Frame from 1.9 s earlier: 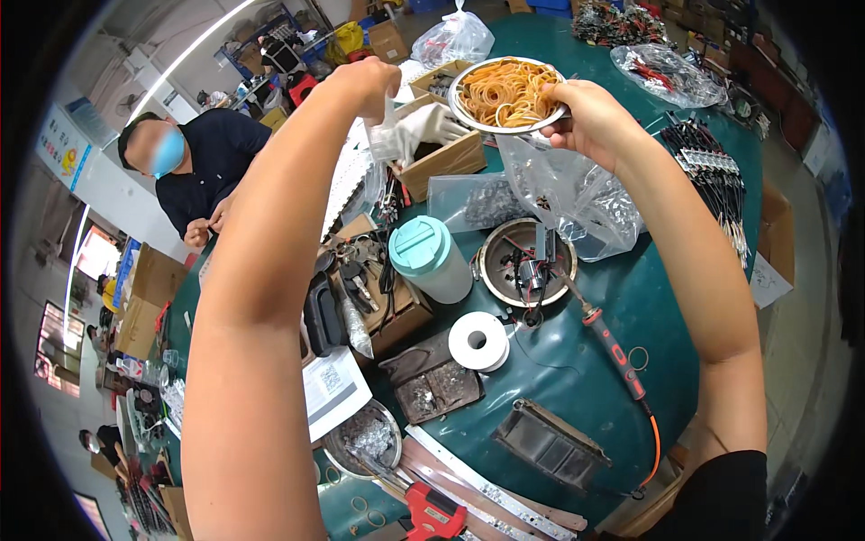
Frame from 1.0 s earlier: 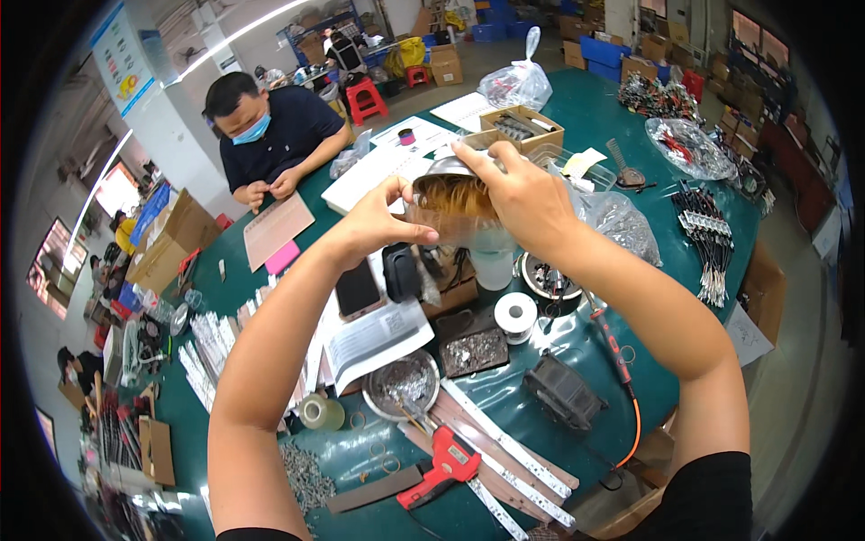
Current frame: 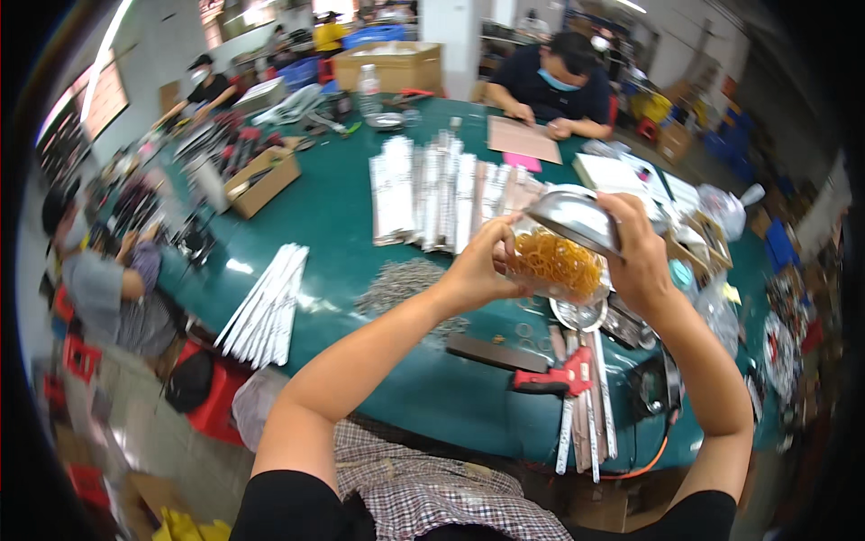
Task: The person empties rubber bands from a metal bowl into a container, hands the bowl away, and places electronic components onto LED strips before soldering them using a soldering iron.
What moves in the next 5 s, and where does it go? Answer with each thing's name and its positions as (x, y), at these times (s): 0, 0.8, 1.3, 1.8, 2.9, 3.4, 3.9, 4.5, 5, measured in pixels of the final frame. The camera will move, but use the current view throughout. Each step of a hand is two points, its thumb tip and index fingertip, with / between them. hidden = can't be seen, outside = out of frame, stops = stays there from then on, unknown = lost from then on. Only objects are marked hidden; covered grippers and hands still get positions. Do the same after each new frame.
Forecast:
shallow metal bowl: (574, 220) (279, 209) (209, 224) (166, 212) hidden hidden hidden hidden hidden
clear plastic container: (554, 264) (317, 271) (291, 280) hidden (339, 261) (396, 244) (560, 313) (694, 334) (703, 416)
bunch of orange rubber bands: (556, 262) (318, 270) (291, 280) hidden (338, 261) (395, 242) (559, 311) (692, 334) (702, 414)
left hand: (527, 290)/(511, 251) (339, 294)/(311, 288) (240, 271)/(214, 260) (176, 238)/(162, 229) (336, 291)/(314, 265) (378, 282)/(353, 249) (522, 344)/(526, 294) (641, 358)/(666, 295) (560, 330)/(569, 272)
right hand: (611, 226)/(603, 191) (294, 203)/(307, 208) (219, 214)/(224, 222) (184, 203)/(196, 214) (552, 342)/(550, 330) (512, 322)/(515, 262) (590, 355)/(583, 317) (700, 386)/(716, 361) (691, 439)/(703, 433)

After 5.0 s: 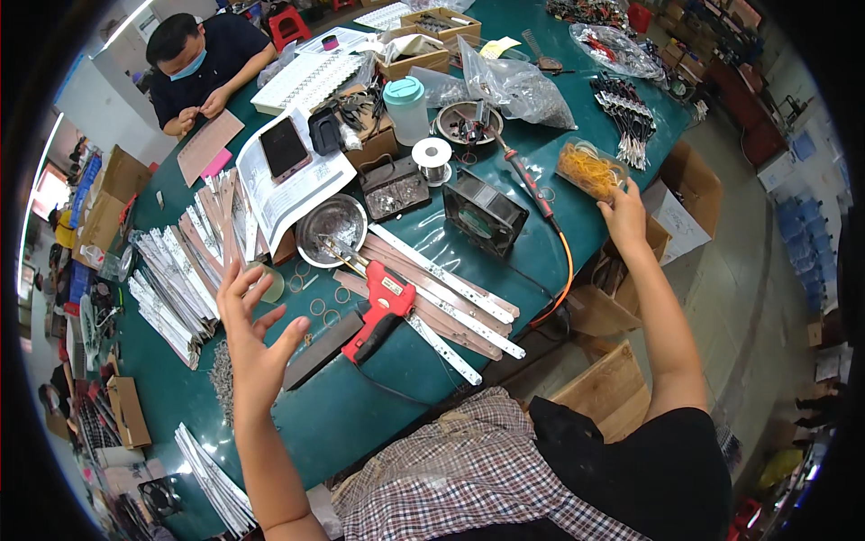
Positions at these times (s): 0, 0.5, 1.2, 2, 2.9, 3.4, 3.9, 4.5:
clear plastic container: (592, 172) (548, 156) (527, 167) stops
bunch of orange rubber bands: (589, 172) (547, 156) (527, 167) stops
red soldering gun: (387, 293) (387, 293) (387, 293) (401, 272) (649, 365) (436, 309) (429, 285) (531, 349)
left hand: (307, 320)/(258, 265) (261, 369)/(221, 333) (264, 429)/(232, 401) (270, 426)/(266, 425) (319, 382)/(314, 378) (258, 420)/(252, 417) (280, 403)/(275, 403) (273, 404)/(268, 405)
right hand: (602, 204)/(610, 187) (566, 188)/(572, 155) (466, 309)/(450, 301) (399, 292)/(396, 288) (571, 368)/(610, 318) (436, 341)/(439, 311) (447, 320)/(441, 294) (440, 365)/(478, 332)

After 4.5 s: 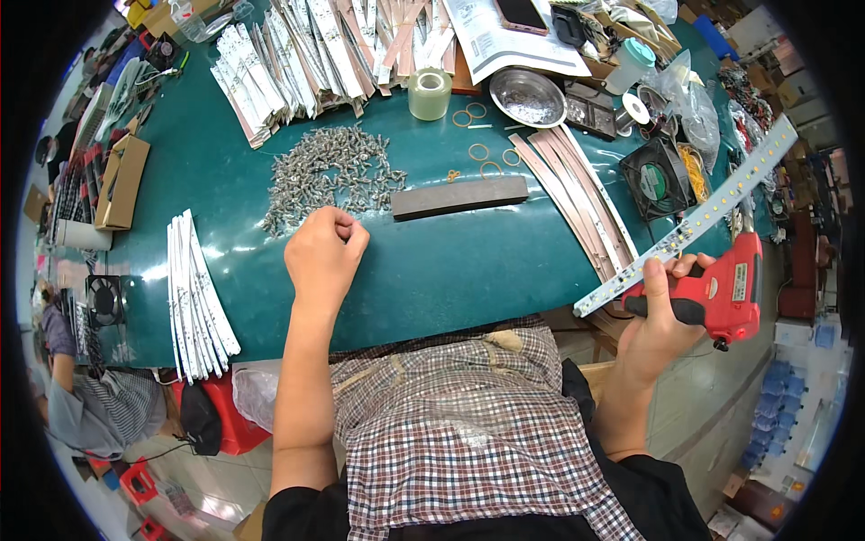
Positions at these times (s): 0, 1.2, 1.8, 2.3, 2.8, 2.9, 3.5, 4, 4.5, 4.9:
red soldering gun: (730, 287) (568, 270) (562, 320) (567, 319) (564, 296) (563, 296) (586, 337) (589, 321) (576, 331) (569, 336)
white LED strip: (696, 223) (454, 243) (458, 255) (472, 263) (471, 260) (467, 259) (453, 253) stops
small metal electronic component: (343, 238) (451, 271) (459, 280) (468, 275) (465, 269) (460, 264) (440, 246) (443, 244) stops
left hand: (353, 226)/(347, 224) (441, 270)/(443, 256) (452, 275)/(450, 264) (464, 274)/(459, 266) (463, 266)/(465, 262) (458, 257)/(459, 254) (440, 251)/(431, 238) (447, 248)/(444, 237) (441, 247)/(441, 231) (444, 247)/(448, 230)
right hand: (652, 265)/(700, 255) (481, 314)/(515, 267) (483, 319)/(517, 297) (488, 320)/(517, 300) (486, 315)/(522, 281) (498, 311)/(527, 280) (540, 366)/(547, 323) (552, 341)/(559, 314) (535, 352)/(539, 329) (527, 354)/(530, 350)

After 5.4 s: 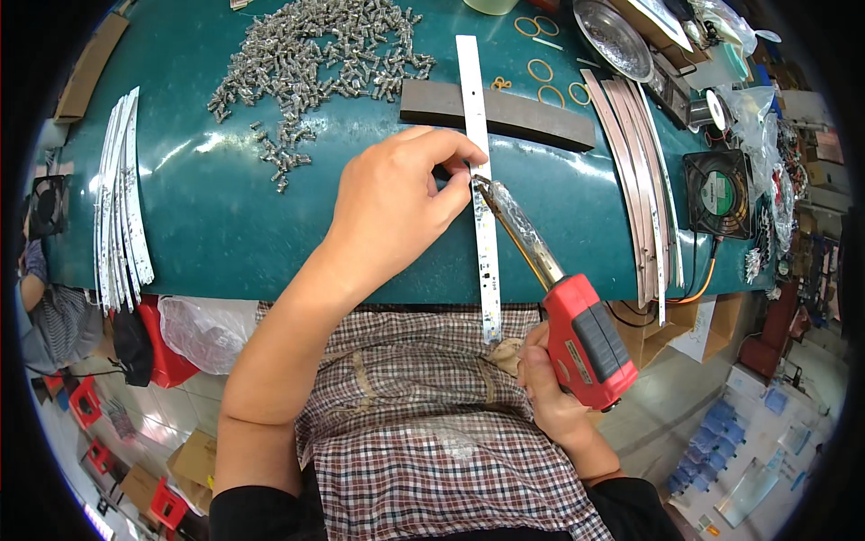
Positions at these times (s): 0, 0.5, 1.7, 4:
red soldering gun: (587, 338) (586, 338) (597, 336) (738, 381)
bunch of pink and white LED strips: (643, 183) (643, 183) (643, 183) (614, 196)
left hand: (459, 176)/(473, 153) (459, 177)/(474, 156) (460, 175)/(475, 157) (611, 225)/(625, 223)
right hand: (519, 355)/(523, 343) (518, 352)/(524, 343) (526, 350)/(531, 340) (712, 360)/(719, 350)

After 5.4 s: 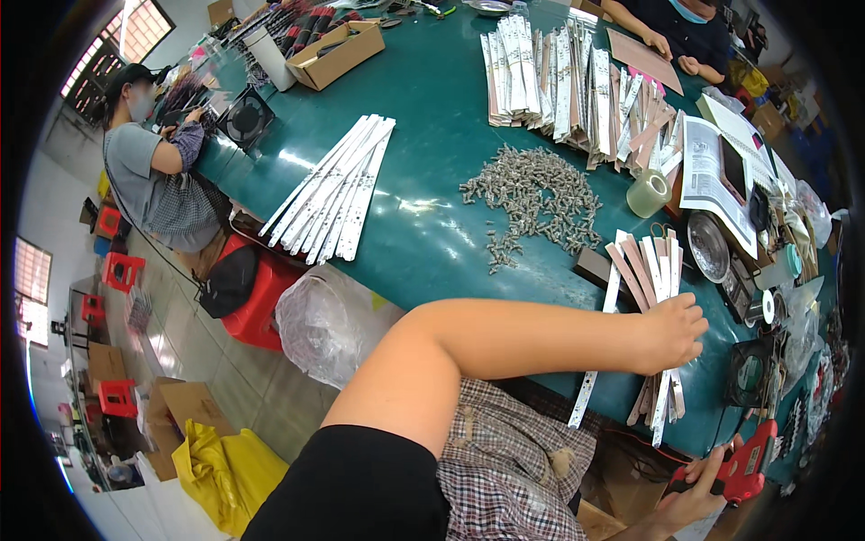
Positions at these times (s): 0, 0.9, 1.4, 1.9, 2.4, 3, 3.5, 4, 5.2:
red soldering gun: (747, 463) (752, 459) (734, 390) (691, 310) (758, 381) (740, 473) (717, 460) (708, 441) (668, 392)
white LED strip: hidden hidden (669, 335) (673, 340) (723, 372) (720, 410) (686, 397) (665, 385) (613, 337)
bunch of pink and white LED strips: (661, 329) (661, 323) (661, 323) (661, 323) (665, 333) (678, 342) (676, 329) stops
bunch of white LED strips: (334, 189) (345, 176) (320, 165) stops
small metal electronic component: hidden hidden hidden hidden hidden hidden (518, 248) hidden (598, 351)
left hand: (667, 358)/(678, 347) (363, 174)/(354, 141) (332, 157)/(327, 130) (405, 165)/(406, 125) (646, 353)/(664, 319) (676, 367)/(685, 332) (513, 246)/(512, 239) (526, 242)/(527, 236) (597, 342)/(603, 337)
right hand: (723, 447)/(738, 440) (725, 449)/(738, 441) (700, 401)/(728, 393) (674, 344)/(700, 329) (718, 385)/(747, 377) (694, 448)/(726, 446) (655, 439)/(697, 433) (642, 424)/(684, 416) (598, 383)/(636, 370)

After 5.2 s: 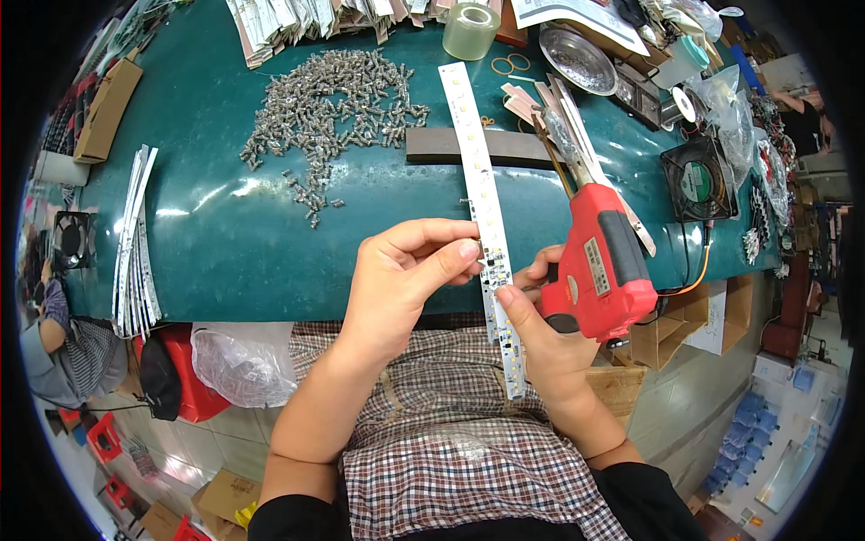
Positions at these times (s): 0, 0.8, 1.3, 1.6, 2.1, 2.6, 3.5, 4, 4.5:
red soldering gun: (604, 260) (601, 275) (586, 284) (621, 303) (581, 340) (570, 329) (574, 335) (655, 176) (638, 165)
white LED strip: (489, 226) (490, 233) (459, 224) (446, 216) (449, 215) (449, 215) (449, 214) (456, 216) (467, 214)
small metal electronic component: (478, 253) (484, 257) (449, 230) (435, 210) (430, 204) (427, 203) (426, 202) (439, 205) (439, 205)
left hand: (469, 245)/(477, 230) (477, 253)/(478, 242) (450, 223)/(447, 225) (434, 207)/(426, 206) (428, 216)/(434, 194) (431, 213)/(439, 194) (430, 211)/(439, 194) (452, 235)/(453, 188) (453, 221)/(449, 182)
right hand: (502, 292)/(545, 248) (502, 293)/(540, 258) (501, 295)/(539, 263) (552, 312)/(567, 278) (519, 368)/(528, 348) (513, 356)/(519, 339) (515, 358)/(524, 342) (641, 200)/(668, 174) (638, 194)/(653, 162)

